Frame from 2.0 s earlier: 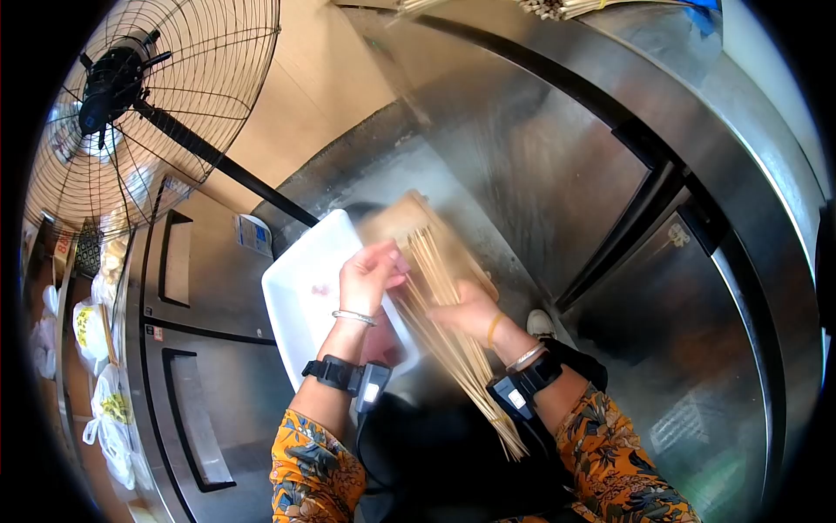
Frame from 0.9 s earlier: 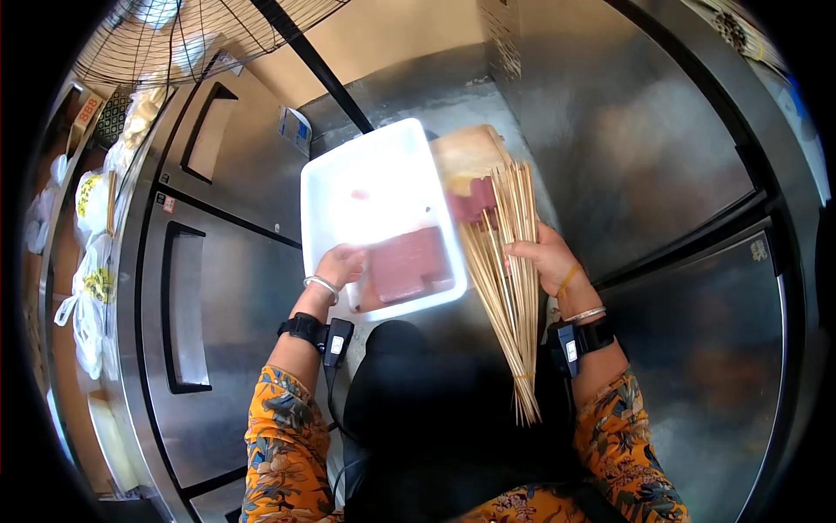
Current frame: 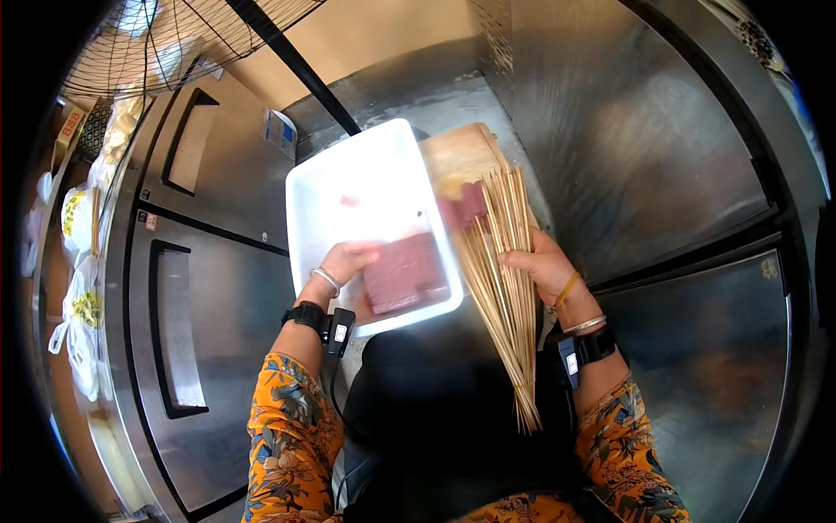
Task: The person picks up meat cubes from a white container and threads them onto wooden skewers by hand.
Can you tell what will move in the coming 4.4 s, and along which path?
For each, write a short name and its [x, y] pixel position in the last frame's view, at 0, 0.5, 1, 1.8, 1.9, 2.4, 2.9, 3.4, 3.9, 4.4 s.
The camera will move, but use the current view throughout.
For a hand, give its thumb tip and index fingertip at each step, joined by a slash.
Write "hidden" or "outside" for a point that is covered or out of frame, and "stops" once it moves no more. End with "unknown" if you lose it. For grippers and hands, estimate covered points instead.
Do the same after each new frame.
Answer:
dark red meat cube: hidden hidden [374, 259] [364, 254] [375, 270] [401, 273] stops
left hand: [377, 256]/[381, 248] [377, 255]/[381, 245] [371, 254]/[376, 243] [352, 245]/[358, 240] [376, 271]/[381, 261] [397, 250]/[402, 242] [393, 241]/[397, 233] [371, 283]/[374, 276] [388, 250]/[383, 247] [361, 271]/[358, 272]

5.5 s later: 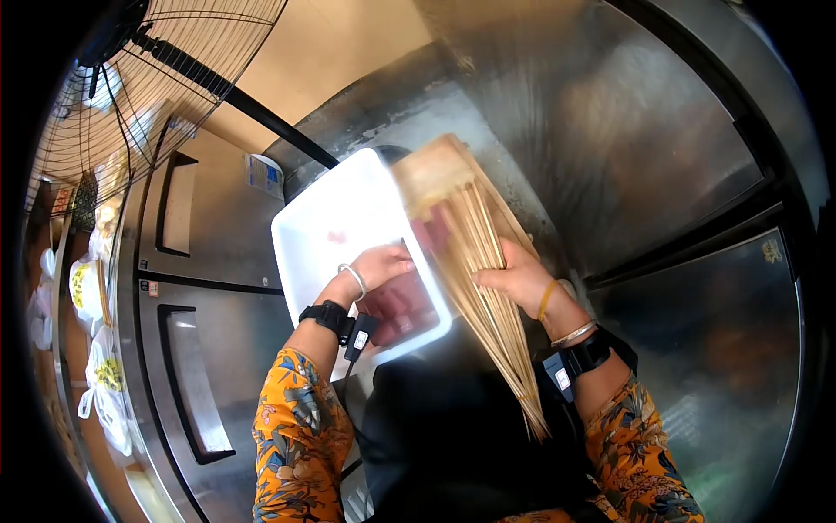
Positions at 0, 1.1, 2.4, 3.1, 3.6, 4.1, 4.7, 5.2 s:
dark red meat cube: hidden [402, 252] [386, 223] [411, 195] [413, 193] [431, 220] [427, 238] [426, 237]
left hand: [410, 265]/[411, 262] [406, 258]/[406, 250] [376, 216]/[381, 207] [403, 187]/[406, 179] [414, 191]/[412, 180] [429, 212]/[427, 196] [388, 284]/[383, 268] [417, 287]/[407, 275]

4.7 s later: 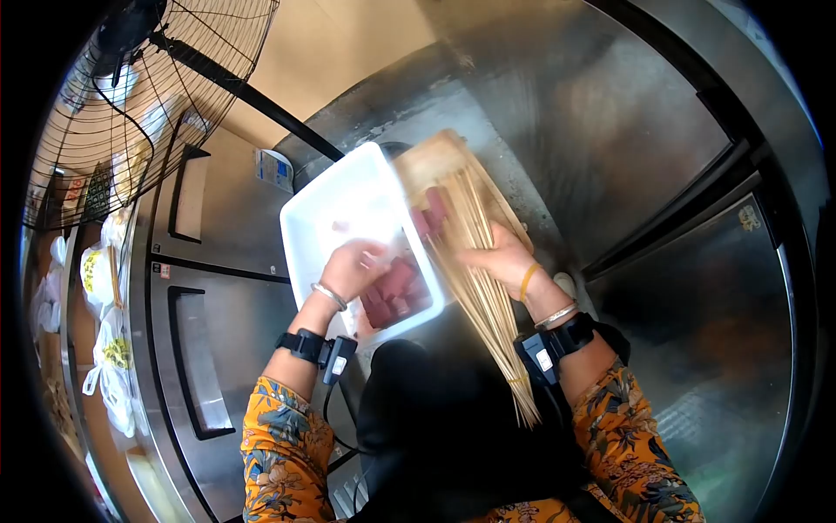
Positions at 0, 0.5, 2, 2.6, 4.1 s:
dark red meat cube: hidden [404, 265] [402, 185] [394, 191] [416, 180]
left hand: [385, 267]/[381, 252] [412, 270]/[404, 260] [394, 181]/[395, 174] [388, 183]/[403, 173] [400, 170]/[401, 162]

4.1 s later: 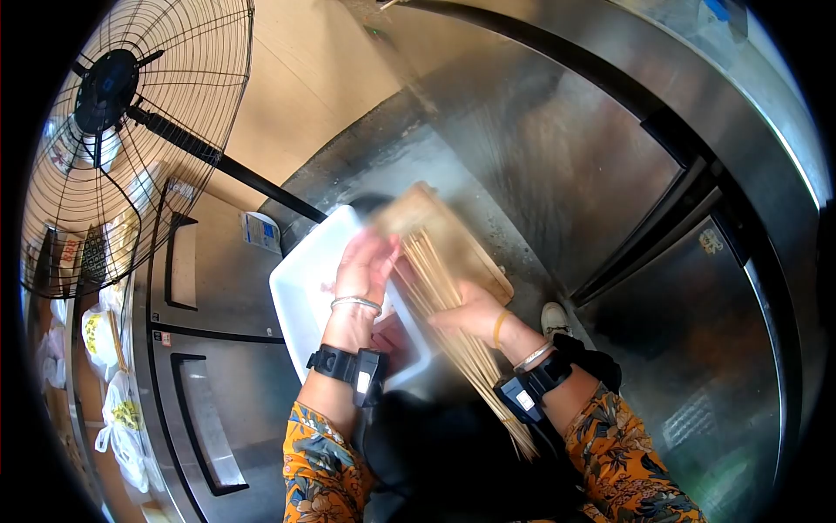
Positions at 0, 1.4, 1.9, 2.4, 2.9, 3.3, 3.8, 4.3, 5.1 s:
dark red meat cube: [389, 245] [401, 278] [400, 279] [399, 279] hidden hidden hidden hidden hidden
dark red meat cube: hidden hidden [399, 340] [366, 276] [367, 241] [365, 245] [375, 246] [385, 256] [401, 279]
left hand: [373, 237]/[374, 228] [376, 268]/[371, 254] [394, 347]/[402, 340] [355, 277]/[359, 265] [357, 242]/[363, 232] [356, 247]/[354, 235] [363, 240]/[368, 234] [380, 249]/[380, 239] [383, 350]/[385, 335]

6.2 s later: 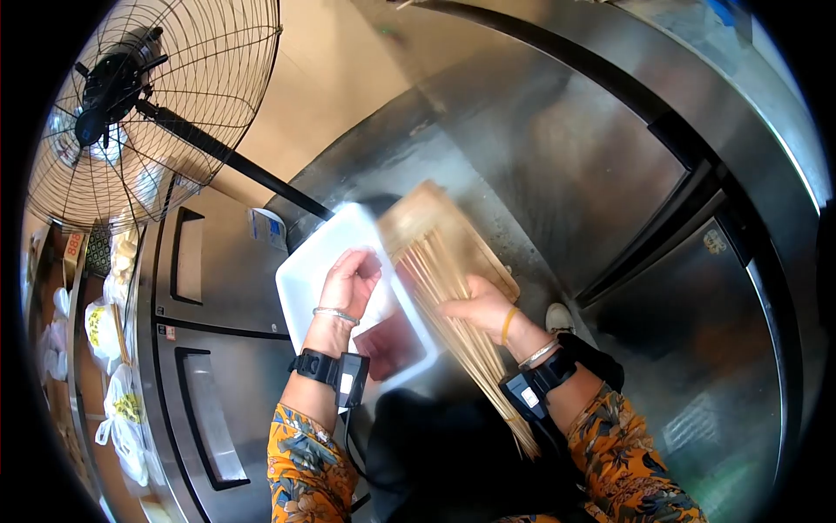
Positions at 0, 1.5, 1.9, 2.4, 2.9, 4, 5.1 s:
dark red meat cube: [370, 264] [383, 234] [384, 236] [391, 251] [409, 264] [402, 274] hidden
dark red meat cube: hidden hidden hidden hidden hidden [367, 350] [385, 246]
left hand: [363, 252]/[367, 249] [375, 232]/[375, 219] [378, 235]/[376, 221] [386, 245]/[385, 233] [399, 259]/[395, 245] [366, 355]/[370, 343] [372, 242]/[380, 236]

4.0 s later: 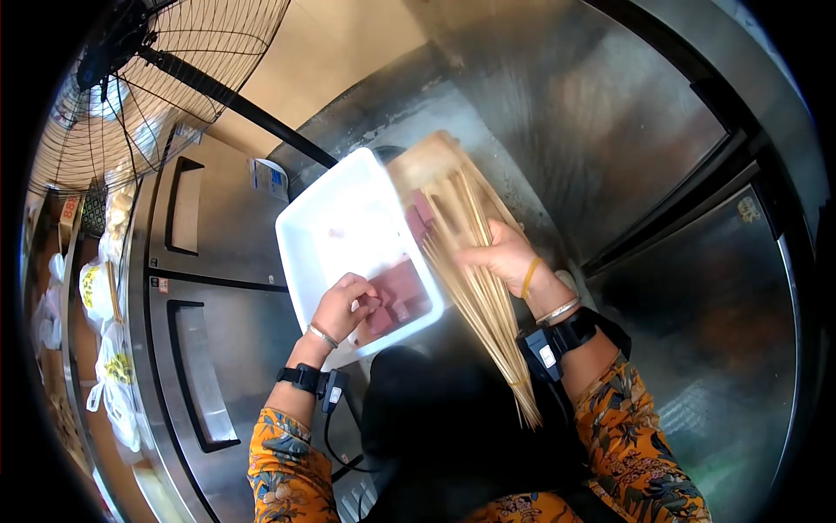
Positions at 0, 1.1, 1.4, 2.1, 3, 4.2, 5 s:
dark red meat cube: [370, 301] [398, 189] [399, 185] [416, 206] [412, 219] hidden hidden
dark red meat cube: hidden hidden hidden hidden [381, 292] [380, 198] [388, 183]
left hand: [368, 306]/[373, 294] [384, 183]/[392, 178] [386, 178]/[394, 172] [413, 198]/[412, 179] [387, 301]/[385, 283] [364, 190]/[375, 179] [369, 175]/[375, 160]

